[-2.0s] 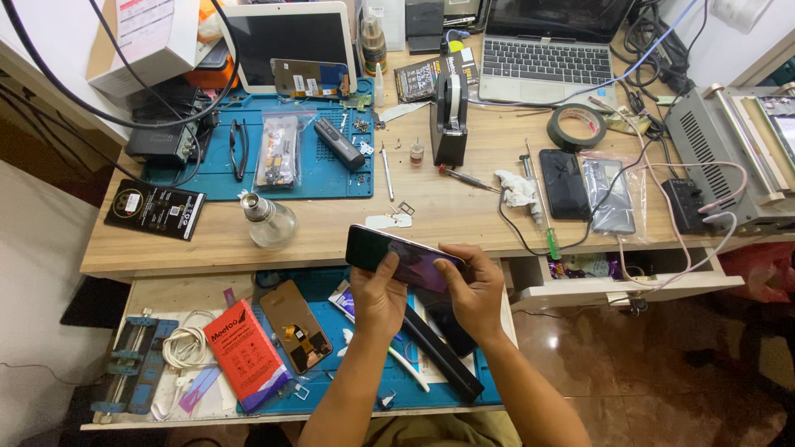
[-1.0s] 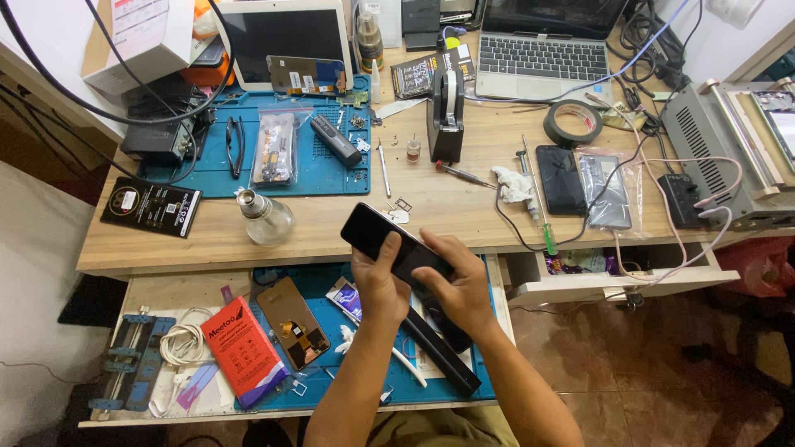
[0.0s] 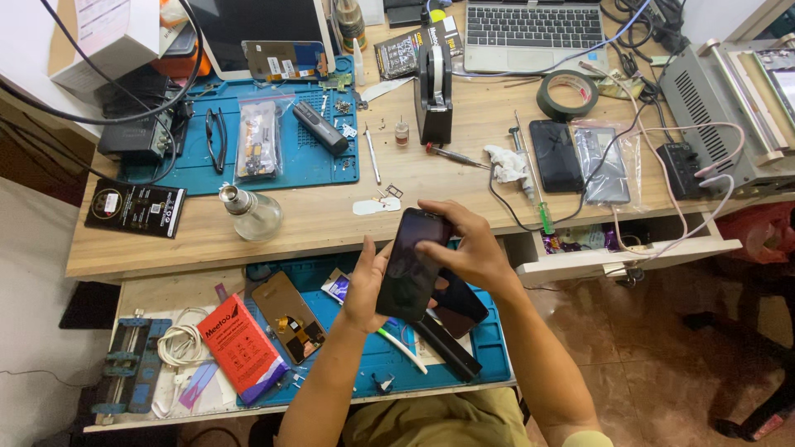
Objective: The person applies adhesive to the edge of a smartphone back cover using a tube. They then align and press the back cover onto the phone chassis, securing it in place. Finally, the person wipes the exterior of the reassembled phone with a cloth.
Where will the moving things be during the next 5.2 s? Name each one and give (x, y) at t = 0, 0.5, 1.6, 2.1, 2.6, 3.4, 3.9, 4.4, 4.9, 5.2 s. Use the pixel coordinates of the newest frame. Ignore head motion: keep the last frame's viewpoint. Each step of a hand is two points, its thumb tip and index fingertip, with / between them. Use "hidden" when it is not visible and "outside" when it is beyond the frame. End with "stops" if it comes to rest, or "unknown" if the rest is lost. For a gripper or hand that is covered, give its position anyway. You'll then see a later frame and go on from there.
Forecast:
gold smartphone with black screen: (412, 263) (383, 239) (360, 245) (361, 246) (366, 253) (388, 258) (383, 260) (380, 263) stops
left hand: (366, 238)/(421, 237) (335, 233)/(379, 208) (304, 251)/(374, 213) (298, 261)/(376, 210) (328, 236)/(363, 214) (391, 263)/(366, 214) (388, 264)/(366, 216) (397, 274)/(378, 216) (387, 280)/(372, 218) (365, 257)/(381, 224)
right hand: (417, 244)/(418, 199) (420, 244)/(421, 206) (405, 280)/(402, 242) (404, 281)/(399, 239) (376, 287)/(380, 260) (408, 271)/(409, 263) (388, 279)/(398, 257) (396, 276)/(399, 263) (389, 282)/(396, 271) (375, 319)/(388, 272)

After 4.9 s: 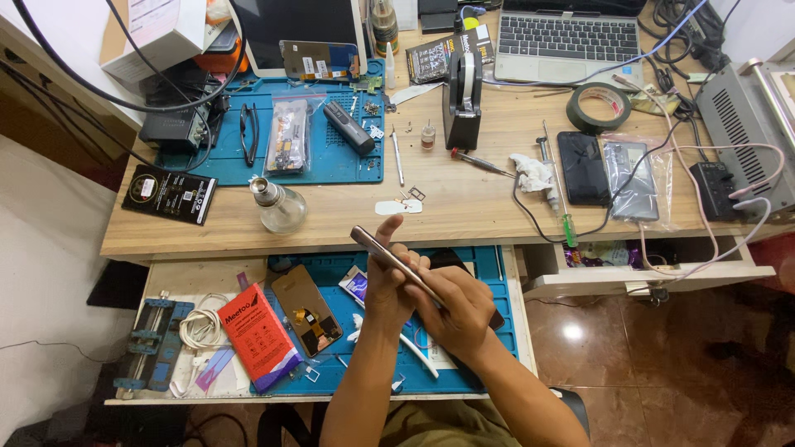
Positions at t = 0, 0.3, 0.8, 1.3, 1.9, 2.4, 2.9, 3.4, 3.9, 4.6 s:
gold smartphone with black screen: (399, 266) (403, 265) (400, 299) (383, 271) (388, 266) (384, 267) (395, 277) (397, 280) (393, 279) (395, 270)
left hand: (404, 278)/(394, 216) (384, 254)/(401, 223) (402, 278)/(426, 268) (394, 270)/(376, 240) (389, 261)/(376, 221) (390, 258)/(378, 234) (401, 262)/(382, 227) (401, 266)/(383, 228) (395, 256)/(369, 218) (398, 249)/(379, 222)
right hand: (407, 279)/(415, 268) (391, 314)/(407, 269) (426, 288)/(420, 289) (398, 289)/(392, 279) (406, 285)/(399, 256) (401, 284)/(395, 260) (406, 269)/(398, 267) (408, 274)/(401, 276) (401, 278)/(397, 270) (408, 271)/(412, 258)

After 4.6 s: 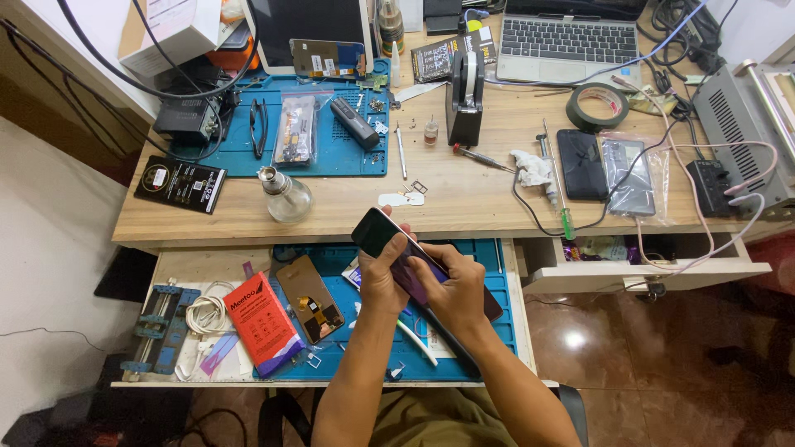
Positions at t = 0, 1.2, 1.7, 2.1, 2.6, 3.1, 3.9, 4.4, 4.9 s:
gold smartphone with black screen: (400, 257) (416, 228) (431, 226) (421, 234) (404, 249) (403, 251) (432, 249) (441, 284) (406, 274)
left hand: (403, 236)/(385, 211) (417, 223)/(425, 210) (428, 207)/(438, 202) (395, 218)/(406, 199) (351, 232)/(369, 201) (351, 230)/(369, 208) (419, 259)/(417, 247) (434, 285)/(430, 279) (374, 254)/(426, 237)
right hand: (412, 258)/(417, 245) (404, 256)/(423, 231) (421, 251)/(440, 225) (447, 248)/(457, 214) (441, 259)/(432, 245) (456, 266)/(447, 244) (463, 255)/(463, 249) (450, 281)/(475, 212) (417, 300)/(427, 299)

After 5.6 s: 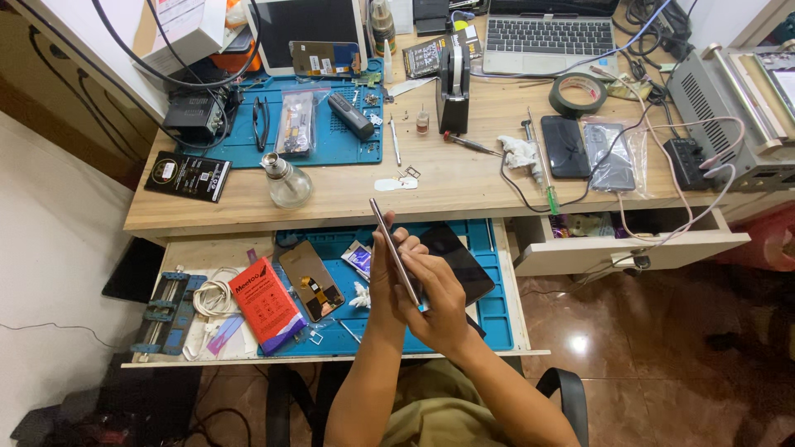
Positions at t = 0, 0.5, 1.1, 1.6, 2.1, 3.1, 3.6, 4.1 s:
gold smartphone with black screen: (397, 253) (381, 262) (311, 308) (226, 359) (249, 336) (373, 231) (438, 183) (444, 174)
red and purple Meetoo box: (267, 305) (267, 305) (267, 305) (259, 304) (245, 286) (451, 180) (457, 181) (457, 181)
left hand: (377, 236)/(391, 215) (362, 246)/(368, 227) (276, 292)/(289, 285) (190, 355)/(192, 341) (211, 327)/(222, 308) (364, 211)/(357, 198) (462, 167)/(455, 145) (473, 159)/(487, 157)
right hand: (398, 285)/(401, 256) (395, 309)/(393, 267) (360, 287)/(348, 279) (269, 329)/(250, 277) (243, 307)/(254, 251) (461, 180)/(476, 170) (481, 172)/(472, 156) (472, 169)/(470, 160)

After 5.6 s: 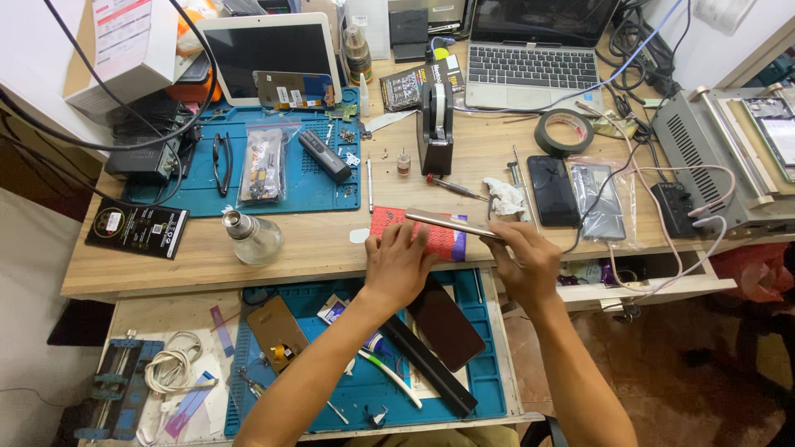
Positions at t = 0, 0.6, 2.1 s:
gold smartphone with black screen: (457, 227) (421, 229) (426, 243)
left hand: (437, 257)/(425, 229) (412, 269)/(412, 239) (415, 273)/(427, 228)
right hand: (483, 233)/(488, 228) (436, 257)/(438, 240) (447, 263)/(439, 236)

